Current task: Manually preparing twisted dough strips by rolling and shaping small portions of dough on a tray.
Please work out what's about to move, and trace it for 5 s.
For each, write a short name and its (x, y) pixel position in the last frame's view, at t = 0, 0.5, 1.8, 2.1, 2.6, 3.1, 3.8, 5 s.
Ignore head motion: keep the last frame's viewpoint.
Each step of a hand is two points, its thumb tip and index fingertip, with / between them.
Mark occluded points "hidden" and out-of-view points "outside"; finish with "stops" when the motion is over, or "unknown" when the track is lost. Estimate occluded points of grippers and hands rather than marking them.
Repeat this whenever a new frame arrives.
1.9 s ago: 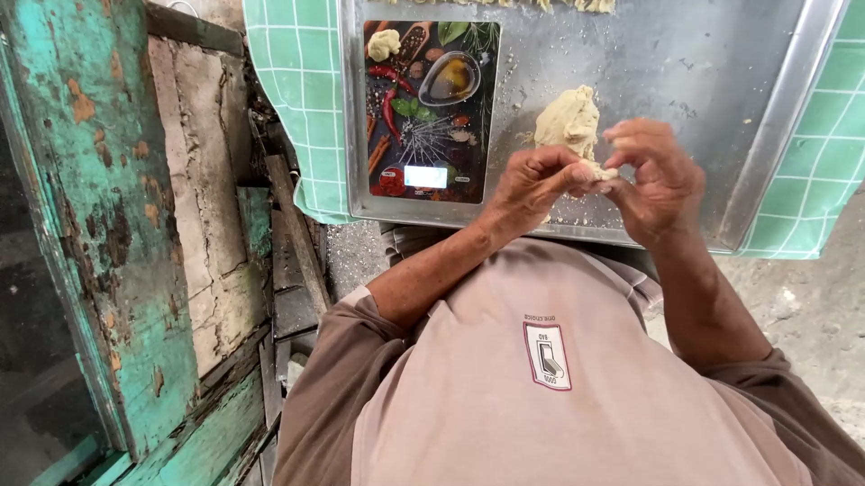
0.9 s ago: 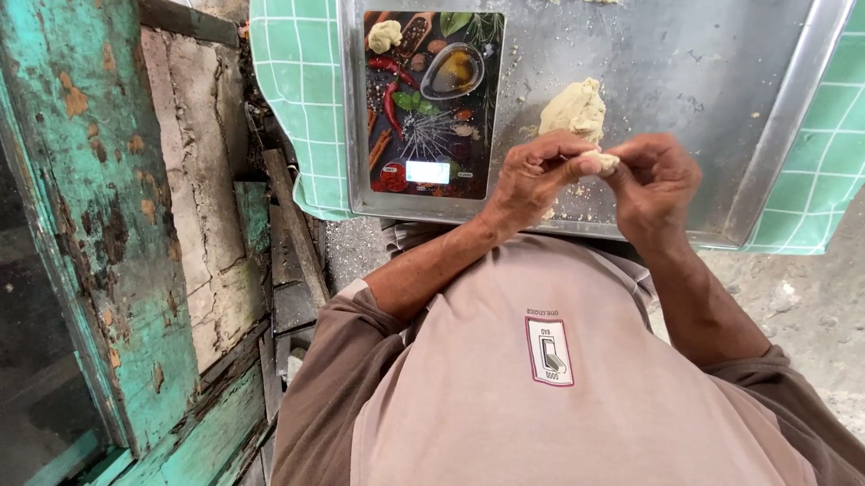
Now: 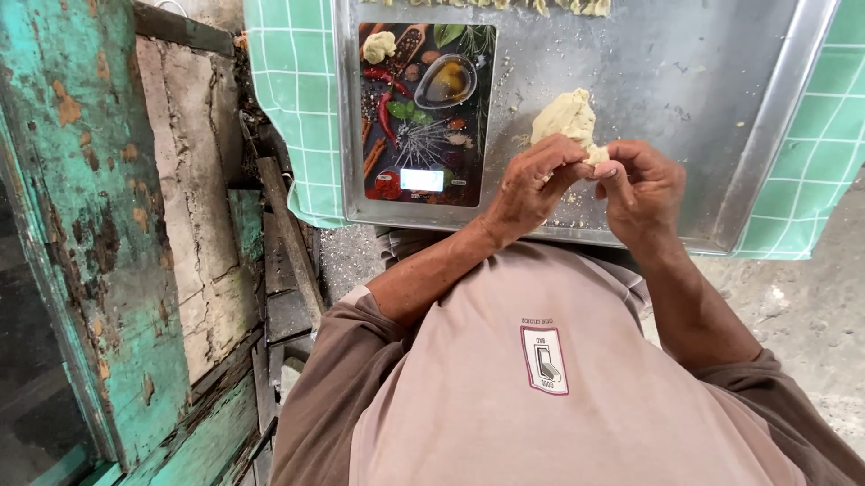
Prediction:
small smooth dough piece: (596, 157) (587, 156) (575, 160) (439, 119) (578, 159) (589, 166) (587, 166) (565, 168)
left hand: (586, 167)/(591, 165) (574, 153)/(584, 149) (576, 155)/(579, 154) (437, 118)/(432, 112) (570, 173)/(574, 154) (583, 164)/(591, 152) (573, 166)/(593, 164) (568, 171)/(568, 164)
right hand: (599, 161)/(601, 157) (591, 160)/(593, 141) (579, 164)/(587, 153) (638, 130)/(618, 134) (573, 165)/(588, 159) (585, 175)/(593, 150) (588, 175)/(591, 157) (598, 128)/(582, 142)

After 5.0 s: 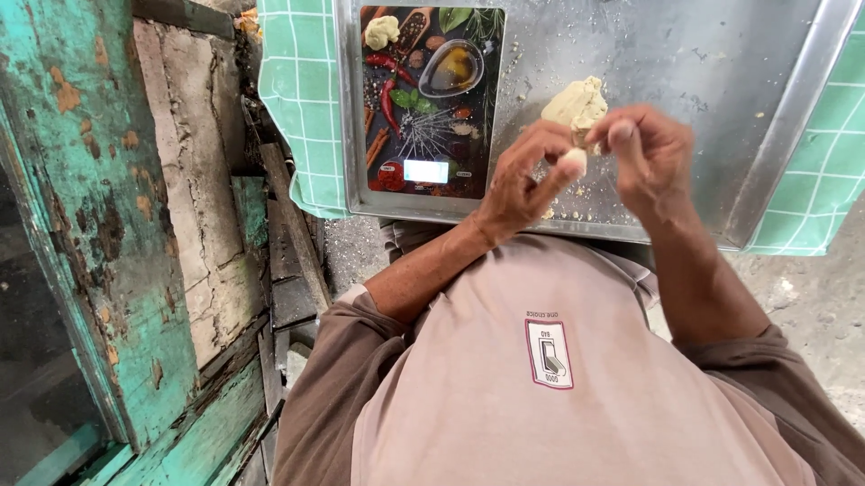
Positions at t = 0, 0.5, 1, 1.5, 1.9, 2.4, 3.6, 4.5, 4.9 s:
small smooth dough piece: (574, 162) (572, 181) (571, 173) (565, 144) (570, 144) (580, 155) (541, 126) (560, 120) (577, 124)
left hand: (578, 166)/(578, 158) (588, 195)/(562, 189) (590, 195)/(587, 161) (562, 142)/(574, 119) (563, 146)/(571, 130) (571, 145)/(589, 135) (540, 125)/(544, 97) (551, 124)/(563, 97) (563, 129)/(572, 108)
right hand: (610, 121)/(593, 135) (522, 35)/(522, 45) (526, 28)/(531, 47) (570, 168)/(582, 148) (570, 146)/(575, 137) (577, 156)/(575, 138) (578, 126)/(577, 114) (571, 131)/(570, 118) (584, 120)/(595, 112)

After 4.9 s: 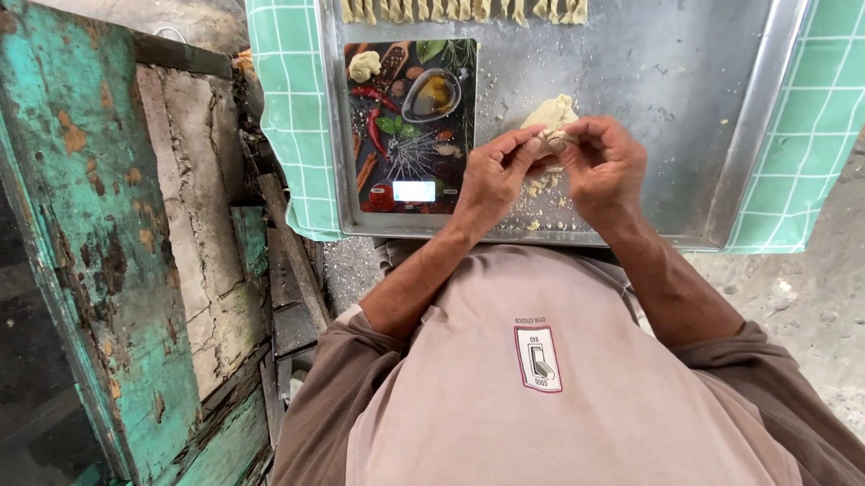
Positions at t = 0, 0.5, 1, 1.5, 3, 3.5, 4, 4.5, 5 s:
small smooth dough piece: (551, 140) (542, 144) (533, 146) (498, 132) (561, 153) (439, 123) (401, 111) (401, 111) (412, 110)
left hand: (539, 146)/(546, 126) (550, 153)/(551, 134) (547, 157)/(542, 132) (491, 127)/(503, 118) (549, 157)/(555, 146) (421, 119)/(424, 116) (336, 106)/(335, 78) (394, 113)/(398, 121) (418, 120)/(401, 100)
right hand: (557, 136)/(566, 128) (548, 149)/(552, 142) (554, 154)/(557, 143) (560, 141)/(560, 145) (562, 153)/(560, 147) (559, 135)/(551, 129) (587, 119)/(576, 119) (584, 125)/(574, 127) (558, 141)/(550, 141)

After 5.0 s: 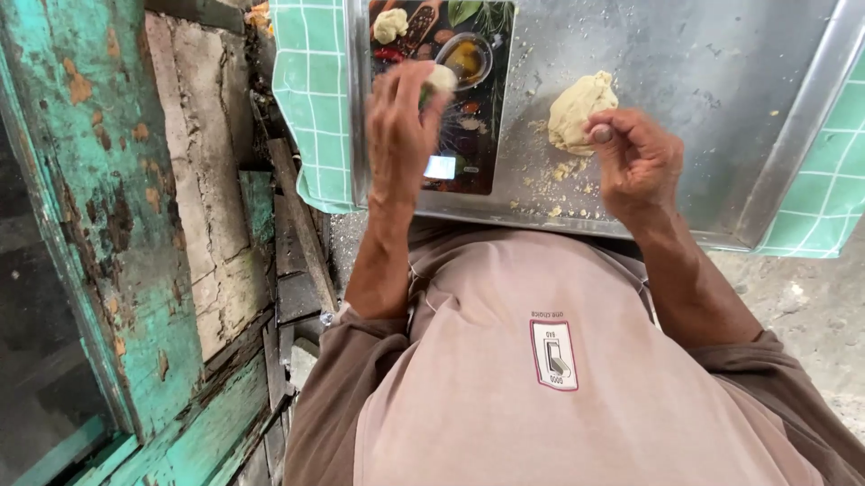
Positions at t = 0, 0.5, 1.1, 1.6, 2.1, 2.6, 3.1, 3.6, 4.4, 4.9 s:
small smooth dough piece: (441, 80) (604, 159) (599, 189) hidden hidden hidden hidden (536, 183) (536, 181) (529, 171)
left hand: (446, 91)/(430, 68) (597, 191)/(601, 158) (420, 195)/(352, 106) (411, 203)/(350, 109) (413, 207)/(353, 111) (411, 203)/(351, 108) (398, 197)/(333, 113) (400, 203)/(347, 118) (400, 202)/(351, 116) (405, 193)/(368, 134)
right hand: (598, 124)/(590, 122) (599, 155)/(597, 137) (565, 180)/(561, 188) (503, 185)/(509, 190) (499, 186)/(509, 194) (497, 189)/(506, 196) (514, 170)/(514, 183) (501, 180)/(507, 182) (504, 178)/(506, 170) (489, 169)/(521, 96)

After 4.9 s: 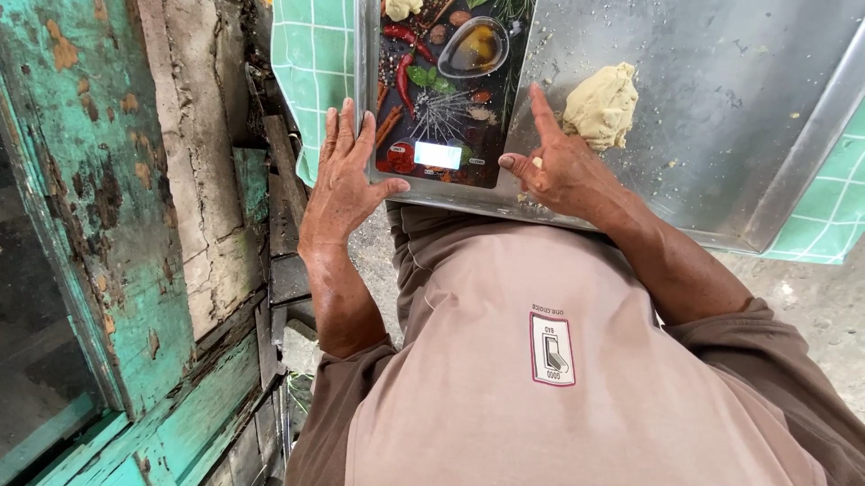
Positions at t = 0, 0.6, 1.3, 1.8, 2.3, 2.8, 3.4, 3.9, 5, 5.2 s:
small smooth dough piece: (538, 163) (527, 150) (542, 150) (568, 168) (533, 177) hidden hidden hidden hidden hidden
left hand: (407, 180)/(371, 117) (409, 185)/(372, 119) (375, 159)/(317, 90) (546, 211)/(552, 168) (537, 184)/(544, 170) (549, 194)/(567, 188) (531, 202)/(555, 199) (402, 28)/outside (554, 187)/(561, 184) (492, 131)/(498, 118)
right hand: (498, 160)/(534, 83) (486, 146)/(522, 72) (532, 163)/(525, 135) (578, 165)/(549, 159) (605, 151)/(602, 144) (597, 137)/(612, 123) (614, 128)/(618, 121) (628, 110)/(629, 111) (560, 186)/(568, 178) (566, 176)/(569, 167)

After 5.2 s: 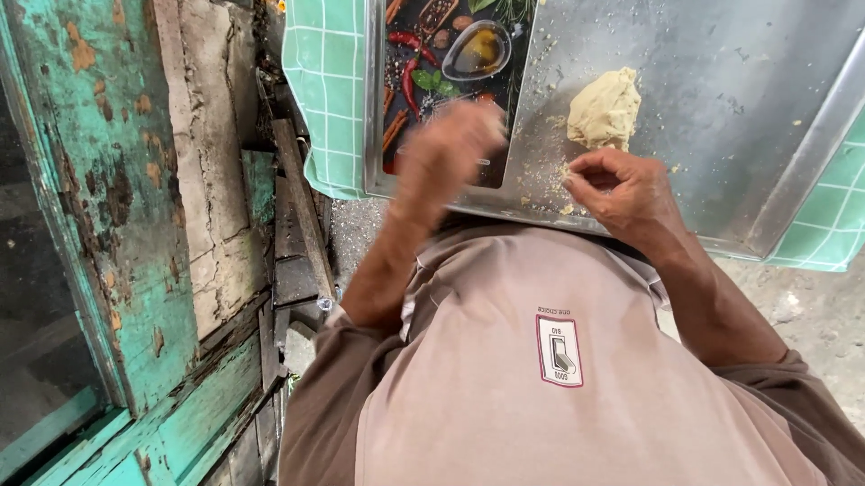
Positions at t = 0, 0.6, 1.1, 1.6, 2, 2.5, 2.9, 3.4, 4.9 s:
small smooth dough piece: hidden hidden (319, 99) (561, 170) (575, 177) (533, 150) (447, 96) (441, 91) (441, 90)
left hand: (497, 133)/(502, 121) (333, 52)/(338, 33) (332, 90)/(322, 79) (568, 172)/(577, 147) (563, 177)/(574, 168) (527, 164)/(530, 148) (427, 99)/(416, 67) (337, 90)/(312, 71) (449, 103)/(434, 71)
right hand: (568, 179)/(572, 171) (623, 131)/(619, 130) (628, 117)/(623, 110) (558, 202)/(578, 177) (572, 183)/(587, 169) (563, 187)/(558, 156) (634, 135)/(618, 130) (663, 113)/(646, 108) (653, 106)/(637, 108)

